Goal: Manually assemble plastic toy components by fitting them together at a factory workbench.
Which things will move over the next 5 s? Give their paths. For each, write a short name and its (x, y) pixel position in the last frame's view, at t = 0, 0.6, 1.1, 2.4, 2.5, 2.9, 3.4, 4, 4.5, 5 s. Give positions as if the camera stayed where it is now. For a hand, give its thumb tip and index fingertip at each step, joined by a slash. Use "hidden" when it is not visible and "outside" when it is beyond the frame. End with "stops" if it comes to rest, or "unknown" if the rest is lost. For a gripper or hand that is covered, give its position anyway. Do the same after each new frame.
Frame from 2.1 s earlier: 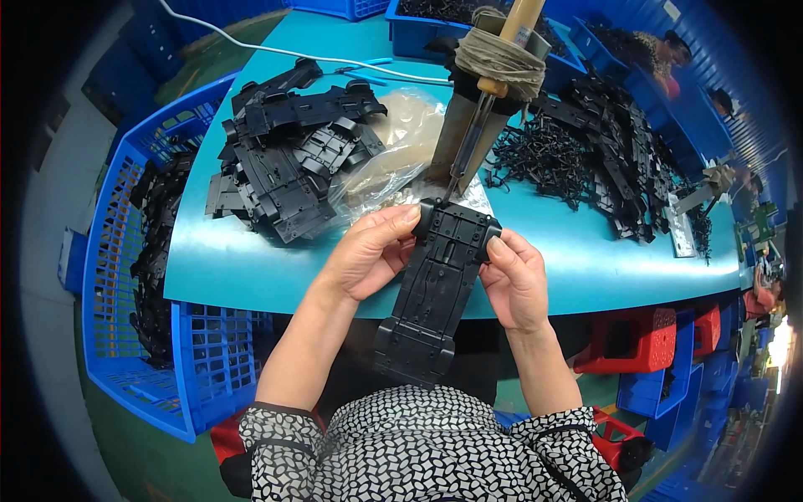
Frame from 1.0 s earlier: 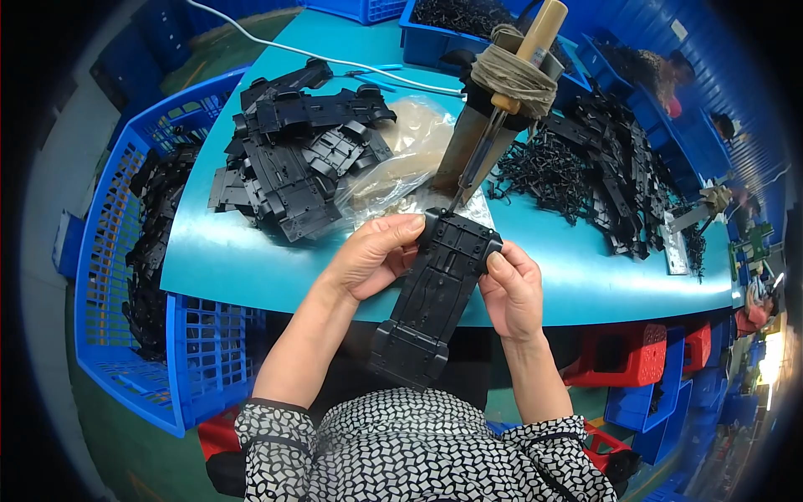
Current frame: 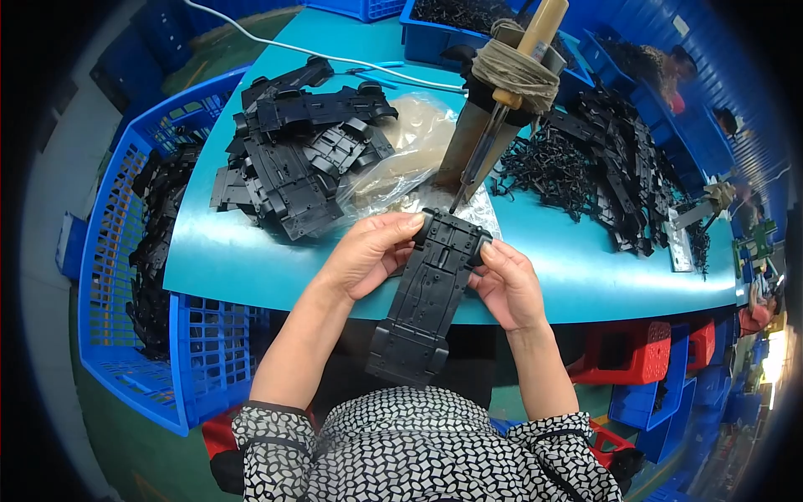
black plastic toy car chassis: (428, 296) (405, 287) (397, 282) (398, 276) (398, 275) (396, 276) (397, 275) (398, 274) (398, 274) (423, 282)
left hand: (417, 217)/(431, 223) (393, 205)/(412, 208) (387, 194)/(405, 199) (387, 195)/(410, 196) (387, 195)/(410, 195) (390, 197)/(409, 197) (390, 195)/(411, 197) (389, 195)/(409, 195) (389, 194)/(410, 194) (407, 206)/(420, 206)
right hand: (488, 248)/(471, 243) (474, 241)/(453, 233) (467, 236)/(447, 230) (464, 237)/(445, 229) (463, 237)/(445, 229) (466, 236)/(446, 227) (467, 235)/(448, 226) (465, 235)/(447, 227) (464, 235)/(446, 226) (484, 231)/(463, 229)

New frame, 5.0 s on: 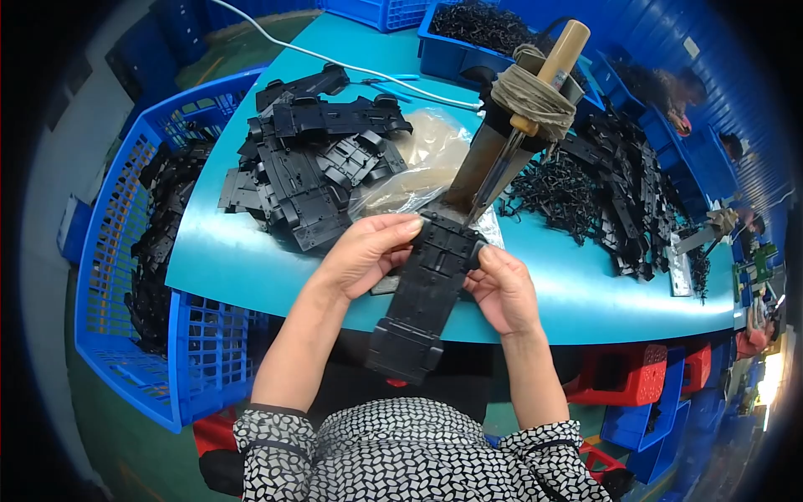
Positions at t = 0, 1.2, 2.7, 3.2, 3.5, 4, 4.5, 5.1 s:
black plastic toy car chassis: (425, 297) (452, 287) (449, 286) (449, 286) (448, 287) (440, 287) (418, 275) (412, 272)
left hand: (414, 222)/(427, 222) (451, 201)/(466, 204) (450, 203)/(465, 202) (452, 202)/(466, 200) (450, 202)/(465, 198) (446, 206)/(457, 200) (424, 186)/(431, 185) (416, 180)/(429, 178)
right hand: (488, 251)/(468, 247) (527, 241)/(507, 237) (523, 247)/(504, 237) (523, 249)/(504, 237) (524, 246)/(504, 235) (514, 246)/(493, 241) (496, 230)/(479, 226) (493, 223)/(473, 216)

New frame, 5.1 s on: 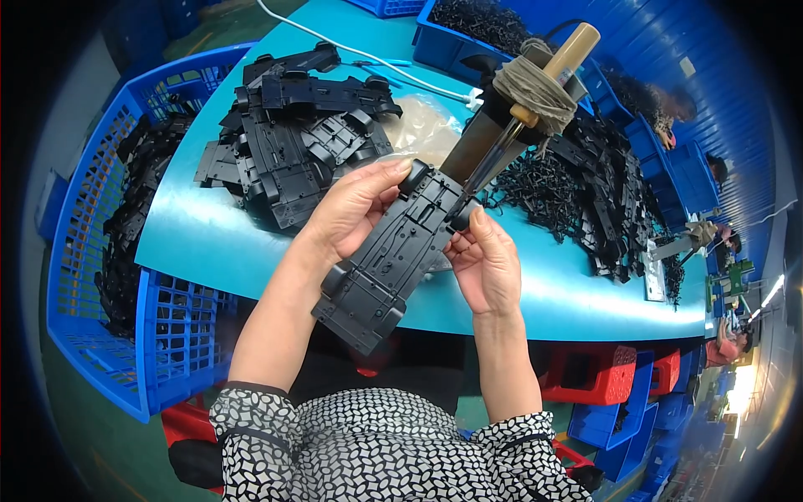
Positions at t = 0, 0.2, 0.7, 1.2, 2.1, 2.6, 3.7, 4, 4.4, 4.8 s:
black plastic toy car chassis: (394, 257) (392, 256) (394, 254) (395, 255) (396, 255) (386, 265) (455, 479) hidden hidden hidden
black plastic toy car chassis: (327, 94) (327, 94) (327, 94) (327, 94) (327, 94) (327, 94) (327, 94) (327, 94) (324, 98) (331, 42)
left hand: (406, 163)/(418, 163) (403, 165)/(417, 163) (403, 164)/(417, 161) (402, 165)/(415, 158) (399, 164)/(414, 155) (393, 176)/(405, 169) (344, 270)/(347, 248) (333, 284)/(341, 265) (326, 124)/(326, 72) (307, 80)/(307, 29)
right hand: (480, 212)/(460, 205) (480, 212)/(459, 204) (479, 212)/(461, 207) (477, 212)/(461, 206) (477, 215)/(459, 206) (466, 222)/(451, 216) (476, 483)/(478, 487) (481, 448)/(479, 451) (465, 395)/(453, 389) (492, 357)/(481, 341)

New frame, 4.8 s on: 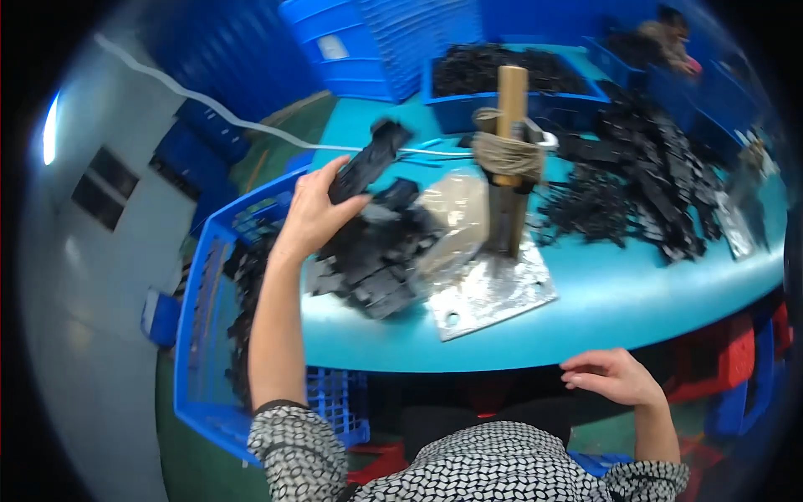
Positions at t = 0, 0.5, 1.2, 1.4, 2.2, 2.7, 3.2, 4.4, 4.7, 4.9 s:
black plastic toy car chassis: (366, 166) (328, 280) (489, 387) (483, 395) (497, 395) (500, 393) (511, 396) (511, 400) stops
small black plastic linkage part: hidden hidden hidden hidden hidden (593, 290) (551, 335) (514, 353) stops
left hand: (364, 201)/(345, 160) (305, 315)/(359, 251) (478, 406)/(516, 392) (494, 404)/(509, 391) (505, 394)/(518, 384) (512, 389)/(519, 356) (523, 389)/(525, 352) (523, 391)/(517, 348) stops
right hand: (576, 380)/(567, 368) (473, 372)/(455, 360) (509, 380)/(510, 384) (550, 357)/(548, 354) (636, 239)/(640, 233) (605, 298)/(610, 296) (560, 341)/(558, 326) (528, 362)/(522, 350) (529, 362)/(525, 350) (528, 367)/(523, 356)

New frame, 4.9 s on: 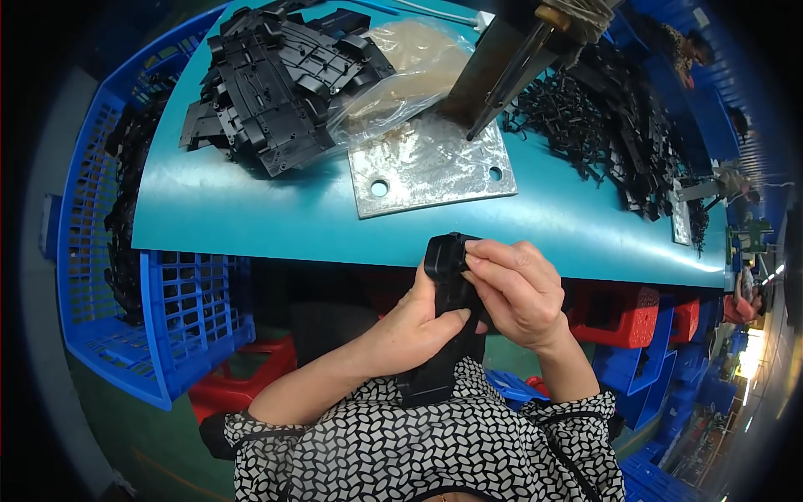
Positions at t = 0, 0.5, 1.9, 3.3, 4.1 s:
black plastic toy car chassis: (442, 319) (437, 328) (432, 336) (432, 335) (469, 288)
small black plastic linkage part: (460, 257) (456, 267) (455, 287) (460, 290) hidden
left hand: (465, 311)/(460, 248) (461, 320)/(456, 255) (436, 270)/(448, 266) (445, 287)/(446, 278) (443, 220)/(428, 192)
right hand: (475, 273)/(478, 260) (470, 284)/(473, 272) (473, 301)/(468, 282) (476, 303)/(475, 291) (506, 232)/(477, 220)

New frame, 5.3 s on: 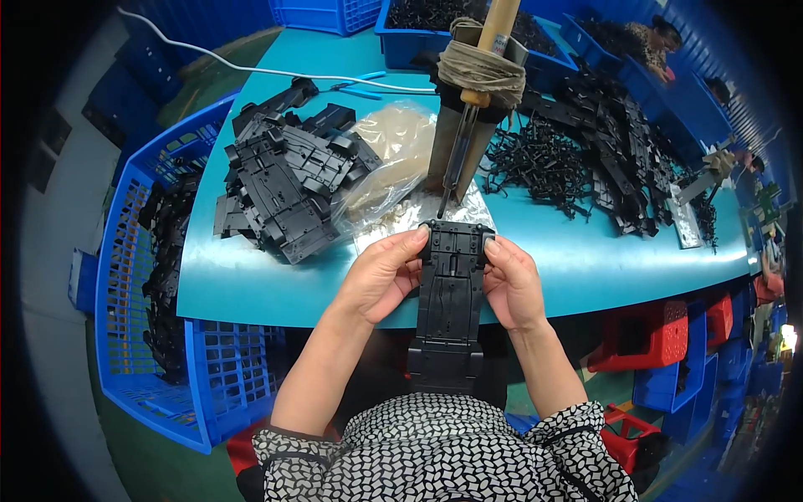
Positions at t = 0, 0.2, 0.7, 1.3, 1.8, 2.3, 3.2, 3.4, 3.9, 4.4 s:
black plastic toy car chassis: (449, 306) (447, 302) (444, 303) (440, 302) (439, 303) (438, 301) (439, 299) (438, 300) (439, 302) (431, 304)
left hand: (419, 231)/(436, 237) (417, 224)/(437, 230) (414, 218)/(434, 225) (414, 215)/(433, 221) (413, 217)/(429, 222) (414, 216)/(429, 220) (414, 219)/(430, 224) (414, 220)/(430, 225) (414, 220)/(433, 225) (410, 225)/(429, 230)

